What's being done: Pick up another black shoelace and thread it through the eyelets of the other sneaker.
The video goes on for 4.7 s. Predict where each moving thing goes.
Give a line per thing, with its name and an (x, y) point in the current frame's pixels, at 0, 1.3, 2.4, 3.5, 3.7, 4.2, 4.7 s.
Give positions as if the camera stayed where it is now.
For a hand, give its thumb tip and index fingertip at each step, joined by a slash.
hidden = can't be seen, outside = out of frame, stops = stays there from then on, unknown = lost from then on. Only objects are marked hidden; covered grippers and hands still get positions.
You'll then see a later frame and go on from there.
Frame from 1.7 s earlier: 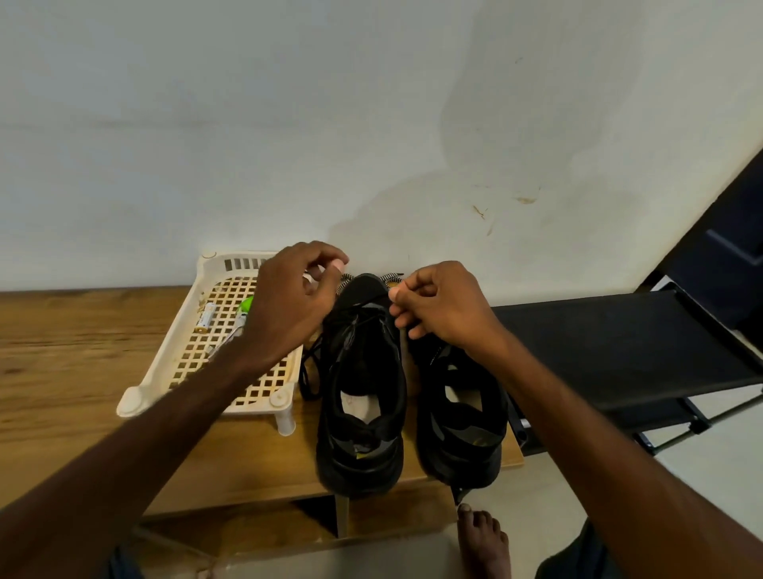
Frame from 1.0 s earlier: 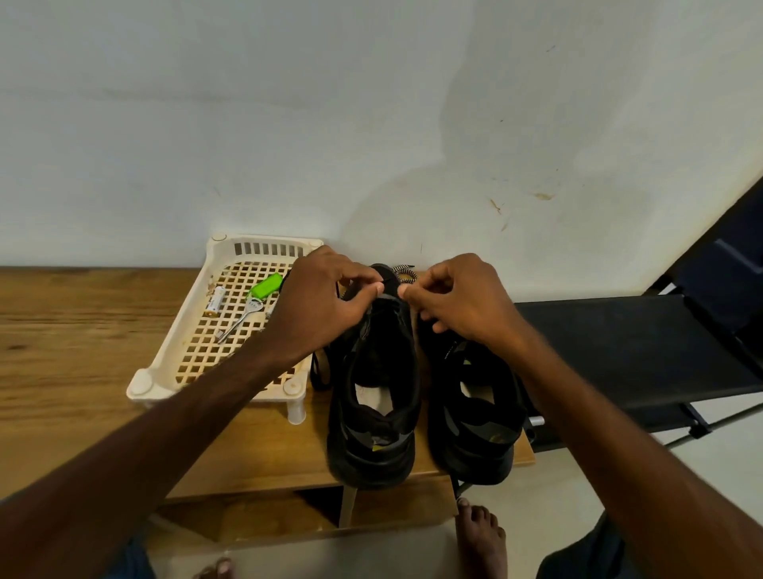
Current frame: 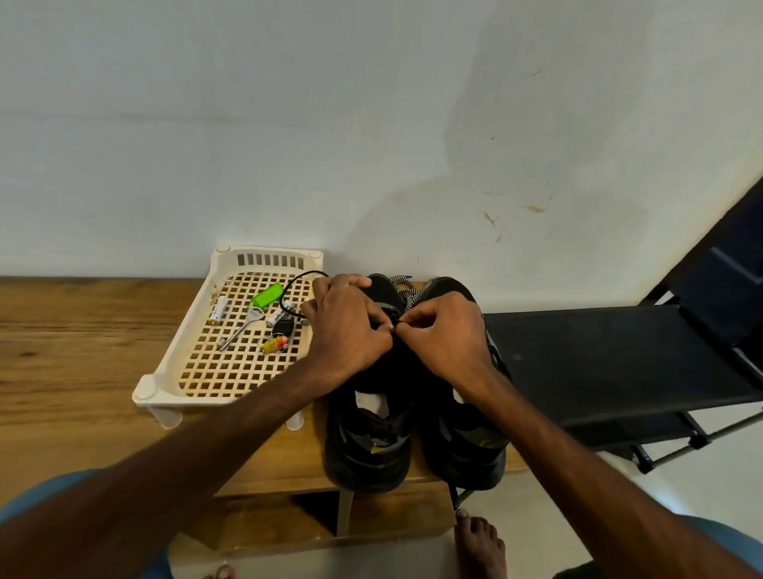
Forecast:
black shoelace: (298, 277) (375, 287) (420, 289) (443, 276) (433, 278) (405, 294) (393, 306)
left hand: (387, 326)/(390, 318) (368, 281)/(379, 276) (389, 316)/(399, 292) (414, 281)/(424, 281) (382, 286)/(394, 280) (398, 284)/(397, 290) (383, 332)/(370, 319)
right hand: (399, 321)/(398, 320) (448, 269)/(447, 264) (444, 239)/(438, 249) (471, 251)/(468, 258) (484, 254)/(490, 260) (418, 290)/(423, 272) (422, 300)/(416, 296)

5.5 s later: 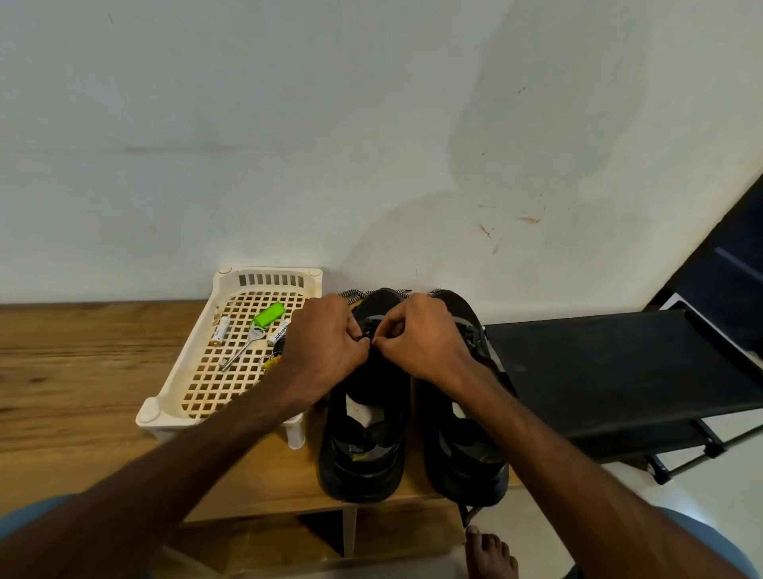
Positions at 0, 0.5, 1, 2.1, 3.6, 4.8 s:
black shoelace: (371, 337) (367, 338) (366, 341) (369, 341) (367, 344) (350, 341)
black sneaker: (365, 402) (363, 401) (361, 401) (364, 402) (383, 403) (371, 398)
left hand: (371, 336)/(363, 337) (362, 336)/(361, 333) (361, 336)/(362, 326) (361, 337)/(369, 329) (360, 346)/(368, 334) (352, 323)/(344, 340)
right hand: (379, 338)/(374, 340) (379, 340)/(373, 345) (373, 344)/(370, 348) (381, 351)/(369, 342) (394, 356)/(413, 319) (392, 354)/(398, 345)

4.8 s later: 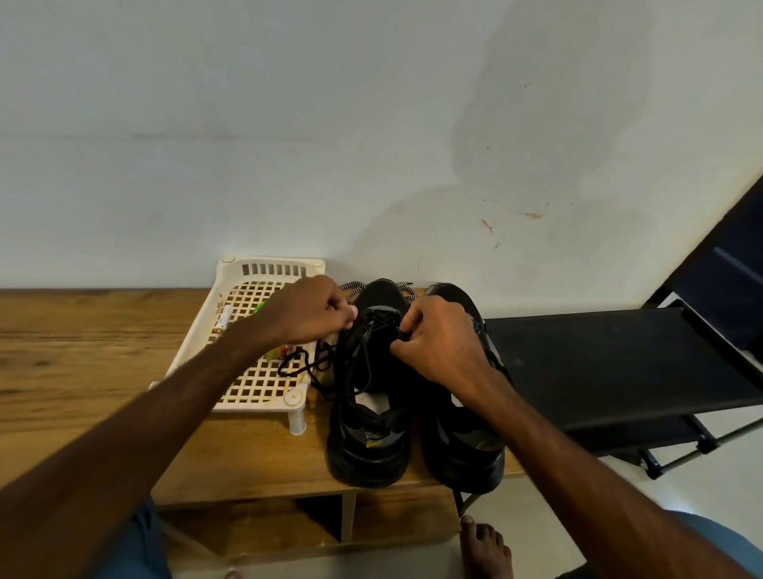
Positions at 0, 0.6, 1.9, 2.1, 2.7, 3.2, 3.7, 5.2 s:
black shoelace: (352, 331) (358, 286) (368, 314) (375, 311) (396, 311) (391, 324) (394, 333) (386, 313)
left hand: (354, 312)/(347, 329) (359, 247)/(349, 217) (353, 259)/(338, 301) (380, 276)/(383, 266) (401, 302)/(414, 290) (387, 318)/(391, 317) (391, 335)/(395, 330) (363, 300)/(372, 296)
right hand: (393, 344)/(399, 335) (398, 282)/(381, 292) (428, 310)/(413, 305) (415, 307)/(424, 323) (412, 296)/(418, 310) (388, 338)/(397, 332) (398, 333)/(401, 327) (469, 261)/(462, 260)

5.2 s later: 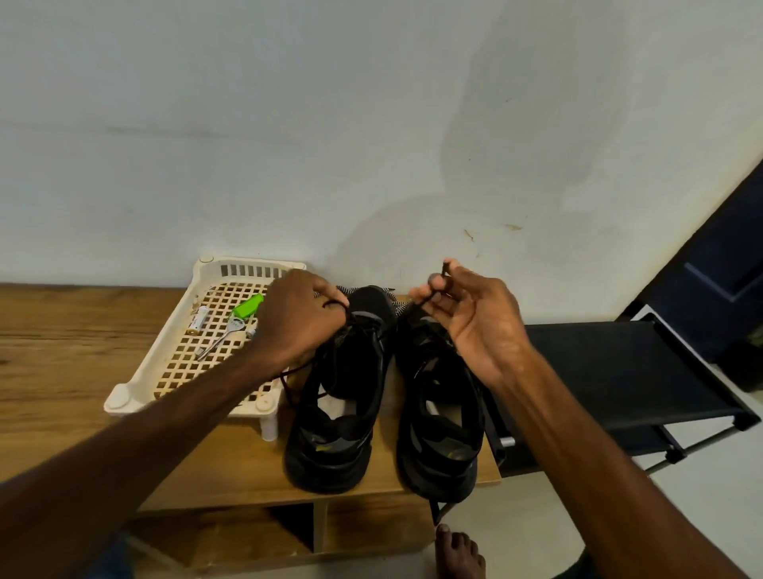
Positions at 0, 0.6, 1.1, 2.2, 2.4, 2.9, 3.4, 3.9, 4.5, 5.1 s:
black shoelace: (364, 319) (373, 317) (378, 317) (400, 291) (384, 293) (367, 314) (353, 321) (345, 332) (352, 340) (348, 341)
left hand: (341, 305)/(351, 301) (334, 302)/(342, 300) (365, 327)/(374, 309) (383, 293)/(396, 297) (355, 286)/(362, 284) (365, 298)/(356, 310) (359, 358)/(344, 326) (309, 331)/(339, 337) (347, 341)/(340, 340) (343, 341)/(344, 335)
right hand: (447, 269)/(441, 268) (447, 244)/(435, 244) (388, 307)/(385, 315) (438, 272)/(438, 277) (430, 290)/(431, 295) (377, 311)/(381, 295) (368, 320)/(368, 321) (368, 324)/(364, 319) (365, 341)/(357, 339) (353, 344)/(352, 343)

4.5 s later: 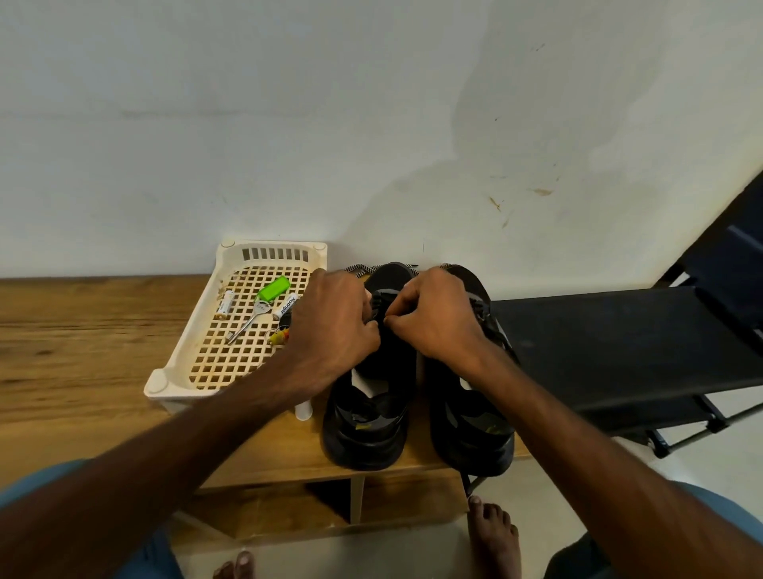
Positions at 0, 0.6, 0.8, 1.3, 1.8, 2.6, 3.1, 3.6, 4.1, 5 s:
black shoelace: (380, 318) (377, 319) (372, 321) (370, 322) (375, 321) (348, 296) (363, 297) (355, 319) (358, 302) (331, 347)
left hand: (376, 319)/(368, 318) (371, 319)/(372, 313) (371, 307)/(374, 312) (366, 318)/(368, 317) (368, 319)/(366, 328) (292, 210)/(299, 211) (348, 233)/(354, 264) (361, 318)/(362, 322) (359, 282)/(356, 291) (345, 319)/(346, 323)
right hand: (394, 319)/(386, 317) (382, 322)/(380, 321) (376, 325)/(374, 322) (399, 332)/(381, 323) (388, 334)/(381, 325) (383, 326)/(384, 325) (415, 279)/(416, 280) (395, 334)/(402, 303) (397, 329)/(410, 306) (395, 330)/(408, 307)

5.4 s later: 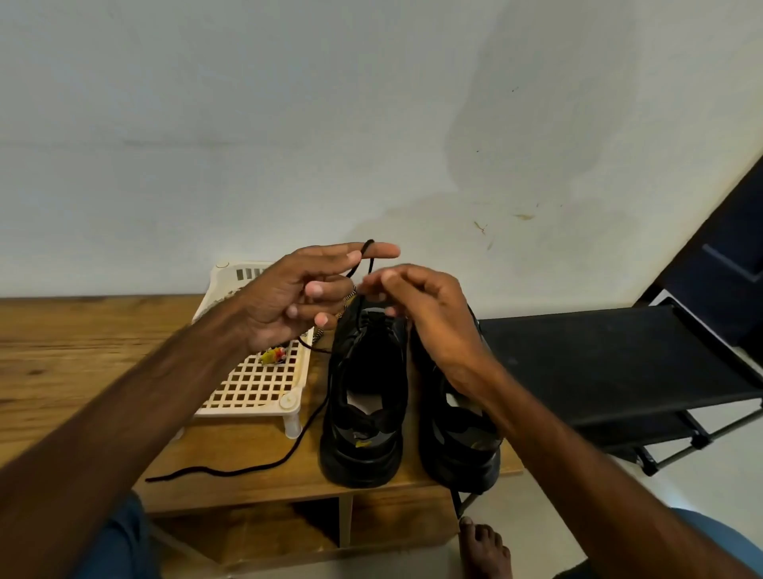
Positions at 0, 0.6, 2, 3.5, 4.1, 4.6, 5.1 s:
black shoelace: (360, 281) (368, 247) (375, 311) (383, 337) (386, 327) (383, 326) (360, 302)
left hand: (358, 260)/(392, 257) (335, 226)/(358, 231) (366, 315)/(378, 292) (376, 335)/(380, 334) (380, 335)/(384, 331) (377, 350)/(379, 332) (332, 242)/(335, 239)
right hand: (391, 275)/(370, 280) (401, 263)/(394, 296) (413, 314)/(409, 316) (385, 341)/(391, 334) (398, 329)/(394, 337) (398, 325)/(398, 348) (404, 323)/(402, 335)

